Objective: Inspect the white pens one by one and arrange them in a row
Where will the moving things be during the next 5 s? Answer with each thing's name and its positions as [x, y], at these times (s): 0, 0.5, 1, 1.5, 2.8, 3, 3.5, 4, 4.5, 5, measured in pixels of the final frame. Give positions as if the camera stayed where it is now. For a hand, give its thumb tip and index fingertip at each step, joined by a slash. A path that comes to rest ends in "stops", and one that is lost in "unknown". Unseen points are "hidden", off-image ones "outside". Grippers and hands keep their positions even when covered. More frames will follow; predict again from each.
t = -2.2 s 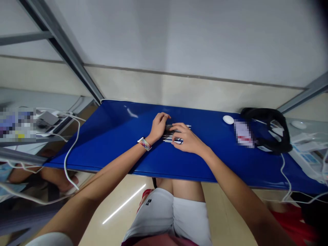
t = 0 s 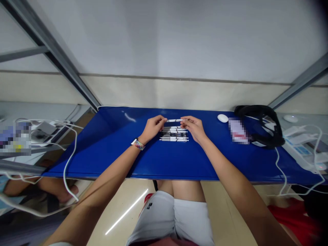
left hand: [167, 119]/[166, 125] [166, 119]/[166, 127] [169, 121]/[168, 121] [167, 119]/[166, 120] [162, 116]/[163, 118] [162, 117]/[163, 116] [166, 118]/[165, 123] [168, 122]/[167, 114] [168, 123]/[168, 114] [167, 122]/[166, 122]
right hand: [183, 120]/[182, 119] [182, 121]/[181, 119] [184, 119]/[183, 117] [184, 119]/[184, 117] [195, 111]/[196, 116] [195, 112]/[196, 116] [184, 120]/[184, 118] stops

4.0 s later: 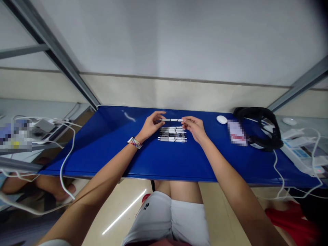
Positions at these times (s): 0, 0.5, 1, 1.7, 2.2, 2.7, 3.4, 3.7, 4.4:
left hand: [166, 122]/[166, 114] [167, 123]/[167, 114] [166, 123]/[165, 123] [167, 122]/[165, 120] stops
right hand: [183, 119]/[183, 119] [182, 120]/[182, 119] [182, 121]/[182, 120] [189, 116]/[184, 116] [190, 114]/[186, 113] stops

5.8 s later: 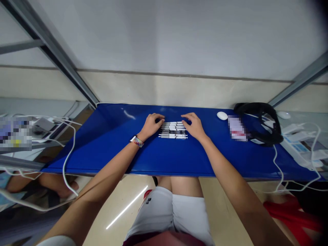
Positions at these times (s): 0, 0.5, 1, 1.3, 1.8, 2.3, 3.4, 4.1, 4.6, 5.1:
white pen with grey grip: [173, 135] [173, 135] [173, 135] [173, 136] [172, 137] [174, 125] [173, 117] [174, 116] [175, 114] [176, 113]
left hand: [164, 120]/[166, 119] [165, 116]/[168, 117] [162, 116]/[165, 120] [157, 112]/[160, 116] [160, 113]/[163, 118] [172, 122]/[172, 124] [168, 119]/[166, 115] [166, 117]/[165, 119] [162, 114]/[163, 112] [160, 111]/[160, 117]
right hand: [184, 120]/[180, 117] [178, 121]/[175, 118] [179, 122]/[178, 122] [170, 138]/[169, 139] [170, 141]/[170, 142] [175, 124]/[175, 125] [183, 116]/[182, 115] [184, 115]/[184, 115] [188, 114]/[187, 113] [192, 114]/[191, 113]

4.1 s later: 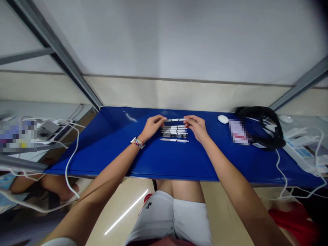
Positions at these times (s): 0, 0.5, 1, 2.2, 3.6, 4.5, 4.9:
left hand: [167, 120]/[167, 122] [164, 117]/[164, 115] [161, 115]/[161, 120] [168, 120]/[167, 120] [168, 123]/[166, 113] [166, 118]/[166, 118] [168, 120]/[167, 119]
right hand: [185, 119]/[185, 118] [189, 117]/[188, 117] [193, 117]/[192, 116] [185, 120]/[185, 119] [184, 120]/[184, 119] [185, 119]/[185, 118] [189, 117]/[186, 117]

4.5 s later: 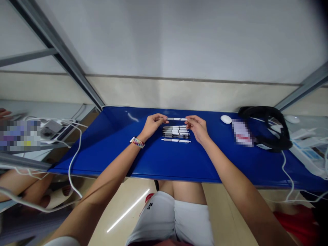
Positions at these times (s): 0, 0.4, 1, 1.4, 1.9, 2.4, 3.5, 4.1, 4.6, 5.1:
right hand: [187, 119]/[187, 118] [191, 117]/[188, 117] [196, 114]/[191, 114] [195, 114]/[191, 115] [196, 115]/[192, 114] [196, 117]/[193, 113] [196, 118]/[195, 115] [196, 116]/[196, 115] [195, 114]/[195, 114] [199, 111]/[194, 114]

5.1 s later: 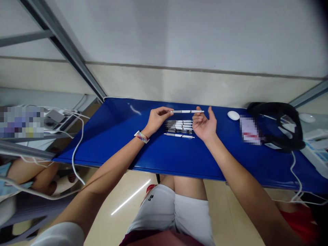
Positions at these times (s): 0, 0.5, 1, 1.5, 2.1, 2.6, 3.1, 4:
white pen with grey grip: [187, 111] [186, 112] [184, 111] [185, 112] [184, 111] [181, 112] [180, 118] [180, 121]
left hand: [174, 114]/[174, 111] [174, 113]/[173, 111] [173, 113]/[172, 110] [173, 114]/[172, 112] [173, 114]/[172, 112] [172, 114]/[171, 112] [170, 119]/[171, 118] [168, 120]/[171, 122]
right hand: [206, 105]/[200, 108] [203, 105]/[199, 107] [200, 105]/[197, 109] [200, 107]/[198, 109] [199, 107]/[197, 109] [192, 113]/[190, 111] [193, 119]/[187, 118] [192, 120]/[187, 121]

